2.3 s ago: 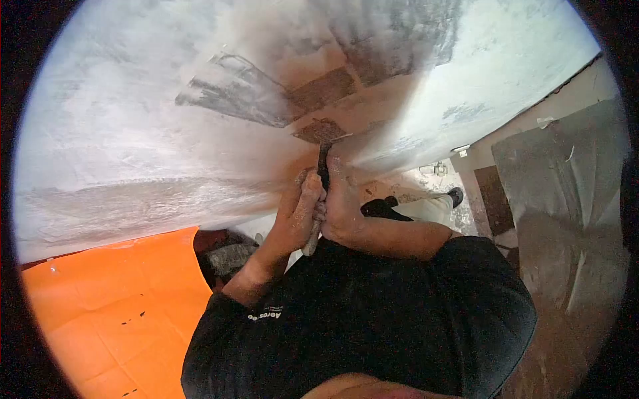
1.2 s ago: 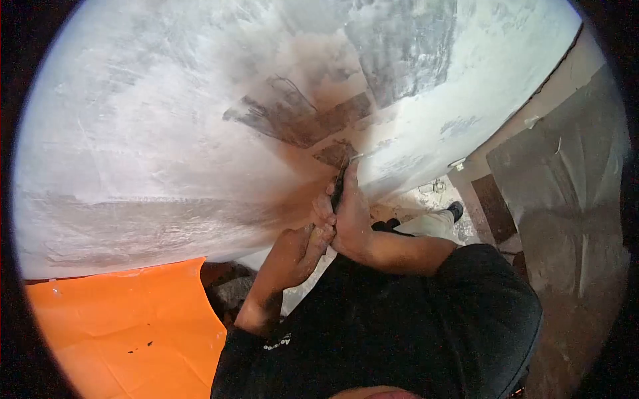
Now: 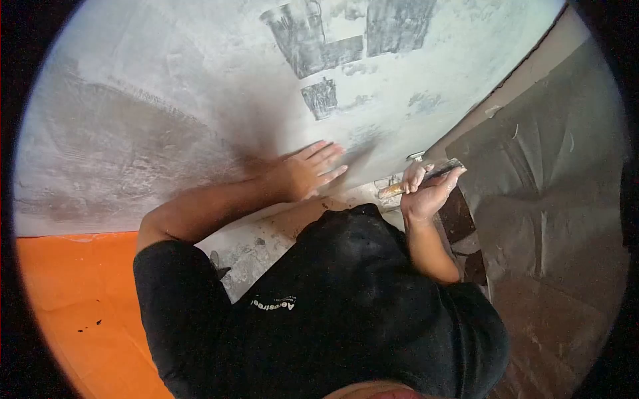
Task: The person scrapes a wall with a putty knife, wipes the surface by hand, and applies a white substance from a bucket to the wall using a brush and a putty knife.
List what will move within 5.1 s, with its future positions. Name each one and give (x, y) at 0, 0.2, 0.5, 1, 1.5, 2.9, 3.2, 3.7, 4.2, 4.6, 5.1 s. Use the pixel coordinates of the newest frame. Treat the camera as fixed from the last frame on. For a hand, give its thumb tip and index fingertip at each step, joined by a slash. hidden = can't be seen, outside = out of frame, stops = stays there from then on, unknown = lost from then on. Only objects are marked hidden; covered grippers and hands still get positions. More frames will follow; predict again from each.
putty knife with pale handle: (424, 181) (399, 182) (378, 160) (349, 172) (353, 152) (351, 152) (351, 150) (351, 147) (351, 144) (351, 141) (349, 159)
left hand: (321, 184)/(347, 154) (336, 158)/(349, 121) (358, 172)/(365, 160) (339, 144)/(349, 149) (346, 126)/(353, 137) (344, 121)/(362, 126) (344, 122)/(360, 127) (342, 123)/(355, 131) (340, 119)/(352, 131) (342, 113)/(354, 125) (339, 134)/(351, 140)
right hand: (464, 170)/(429, 167) (423, 158)/(401, 168) (380, 133)/(370, 145) (346, 146)/(336, 157) (354, 128)/(344, 144) (350, 126)/(344, 147) (351, 125)/(344, 146) (349, 125)/(342, 141) (349, 120)/(348, 143) (349, 117)/(349, 143) (352, 134)/(343, 155)

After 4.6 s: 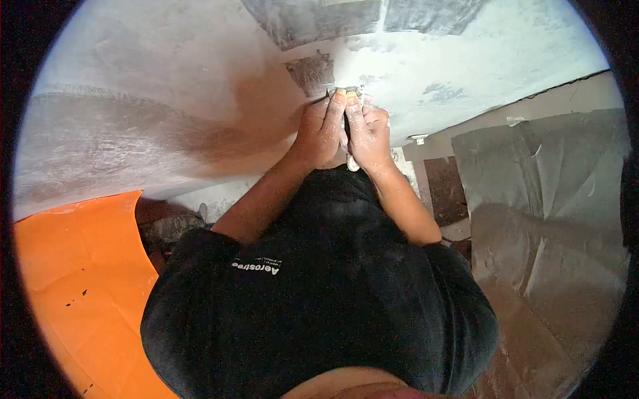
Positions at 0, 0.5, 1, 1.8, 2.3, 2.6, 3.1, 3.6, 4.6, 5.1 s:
putty knife with pale handle: (346, 128) (341, 145) (341, 144) (339, 131) (340, 135) (336, 139) (331, 139) (331, 131) (335, 131) (337, 135)
left hand: (340, 93)/(354, 107) (334, 115)/(347, 122) (335, 106)/(345, 124) (332, 102)/(337, 115) (331, 102)/(340, 116) (328, 112)/(342, 119) (322, 108)/(338, 119) (324, 102)/(336, 109) (326, 102)/(340, 112) (328, 107)/(342, 117)
right hand: (348, 98)/(343, 129) (348, 118)/(335, 140) (345, 110)/(332, 134) (339, 103)/(330, 125) (339, 105)/(332, 130) (337, 113)/(328, 137) (332, 109)/(325, 132) (330, 103)/(325, 123) (336, 105)/(329, 125) (337, 111)/(332, 133)

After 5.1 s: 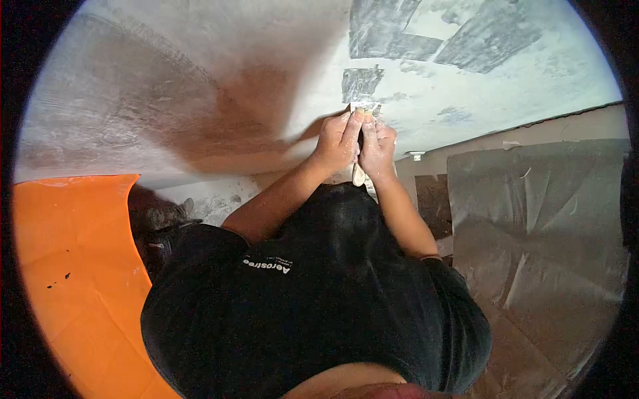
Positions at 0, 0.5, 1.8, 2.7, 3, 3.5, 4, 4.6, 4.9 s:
putty knife with pale handle: (360, 142) (367, 143) (467, 251) (465, 256) (456, 253) (416, 187) (372, 151) (374, 145) (372, 142)
left hand: (358, 115)/(366, 126) (366, 115)/(373, 128) (439, 199)/(439, 169) (452, 226)/(440, 224) (444, 231)/(436, 235) (358, 173)/(354, 160) (367, 121)/(392, 121) (363, 119)/(379, 124) (363, 116)/(380, 121)
right hand: (364, 119)/(355, 139) (373, 118)/(359, 135) (462, 243)/(455, 243) (459, 250)/(455, 245) (449, 244)/(448, 249) (408, 165)/(403, 179) (378, 121)/(361, 136) (381, 117)/(370, 135) (378, 117)/(367, 131)

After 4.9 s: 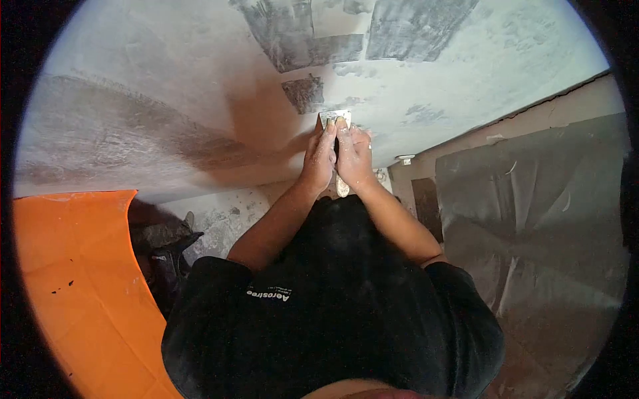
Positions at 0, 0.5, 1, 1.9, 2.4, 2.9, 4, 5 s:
putty knife with pale handle: (337, 150) (335, 148) (335, 144) (335, 145) (336, 143) (336, 141) (337, 142) (413, 203)
left hand: (328, 125)/(346, 127) (328, 124)/(344, 125) (331, 122)/(343, 127) (330, 118)/(343, 123) (330, 114)/(343, 123) (332, 117)/(345, 119) (333, 115)/(347, 119) (379, 130)/(322, 115)
right hand: (338, 124)/(331, 139) (338, 123)/(330, 136) (337, 120)/(331, 136) (338, 116)/(330, 136) (339, 115)/(332, 135) (339, 112)/(329, 133) (339, 114)/(332, 130) (434, 173)/(405, 187)

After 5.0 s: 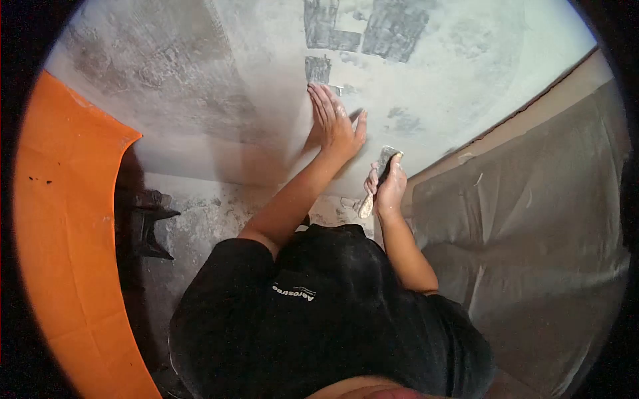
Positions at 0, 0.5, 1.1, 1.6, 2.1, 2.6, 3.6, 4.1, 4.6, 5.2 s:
putty knife with pale handle: (380, 180) (402, 224) (391, 241) (376, 228) (361, 151) (366, 110) (380, 114) (369, 115) (370, 111) (370, 108)
left hand: (363, 113)/(326, 87) (380, 134)/(348, 101) (386, 214)/(383, 213) (359, 201)/(352, 204) (339, 131)/(342, 131) (348, 103)/(355, 104) (351, 106)/(356, 105) (341, 115)/(345, 109) (347, 107)/(350, 104) (347, 102)/(353, 103)
right hand: (401, 155)/(376, 165) (421, 204)/(401, 214) (380, 227)/(381, 236) (368, 222)/(366, 228) (357, 142)/(355, 153) (357, 101)/(367, 108) (374, 116)/(365, 87) (366, 123)/(360, 103) (358, 109)/(368, 118) (359, 106)/(366, 109)

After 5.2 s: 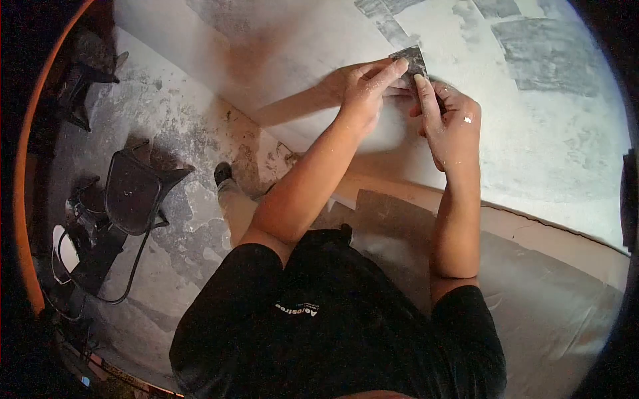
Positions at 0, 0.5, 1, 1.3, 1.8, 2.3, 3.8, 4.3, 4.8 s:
putty knife with pale handle: (423, 95) (422, 93) (421, 91) (419, 90) (416, 89) (412, 81) (389, 219) (387, 203) (363, 152)
left hand: (400, 64)/(402, 71) (399, 63)/(404, 70) (401, 62)/(406, 72) (399, 61)/(404, 69) (398, 60)/(403, 69) (389, 52)/(400, 62) (419, 84)/(396, 13) (356, 146)/(352, 138) (321, 132)/(321, 134)
right hand: (420, 82)/(418, 92) (418, 81)/(414, 91) (422, 80)/(418, 98) (420, 79)/(415, 94) (415, 75)/(410, 88) (410, 66)/(404, 79) (382, 215)/(374, 221) (392, 185)/(382, 198) (370, 127)/(360, 137)

